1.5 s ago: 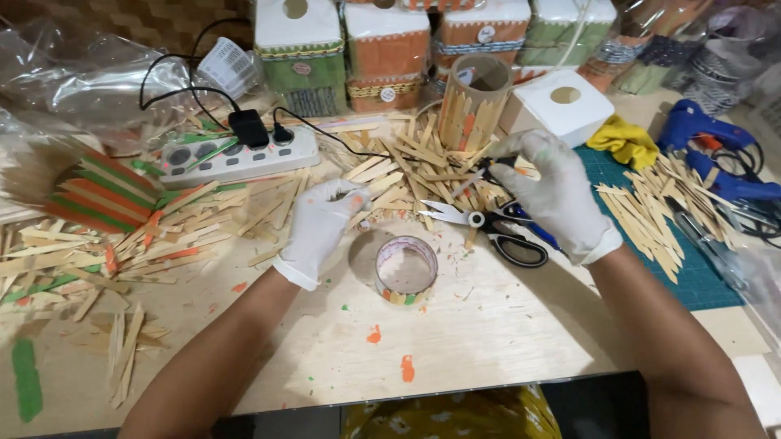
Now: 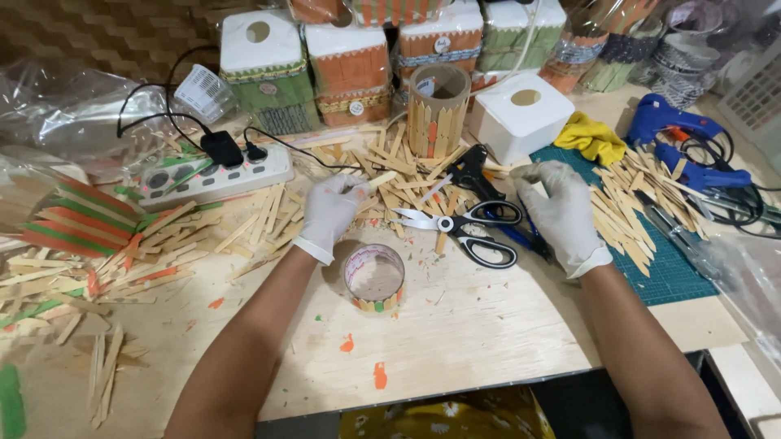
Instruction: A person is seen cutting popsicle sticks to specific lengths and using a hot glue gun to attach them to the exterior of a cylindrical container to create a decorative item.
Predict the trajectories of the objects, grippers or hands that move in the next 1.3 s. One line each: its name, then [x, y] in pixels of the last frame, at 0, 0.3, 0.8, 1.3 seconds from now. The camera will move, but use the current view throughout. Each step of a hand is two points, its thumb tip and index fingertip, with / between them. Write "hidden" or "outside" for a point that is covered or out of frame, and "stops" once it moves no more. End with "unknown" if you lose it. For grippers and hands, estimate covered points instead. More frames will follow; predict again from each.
black hot glue gun: [470, 168] [470, 171] [484, 141] [453, 175]
left hand: [369, 191]/[365, 185] [369, 189]/[364, 183] [365, 185]/[362, 180] [385, 193]/[381, 189]
right hand: [515, 181]/[514, 172] [467, 200]/[491, 179] [496, 161]/[498, 153] [455, 194]/[459, 204]

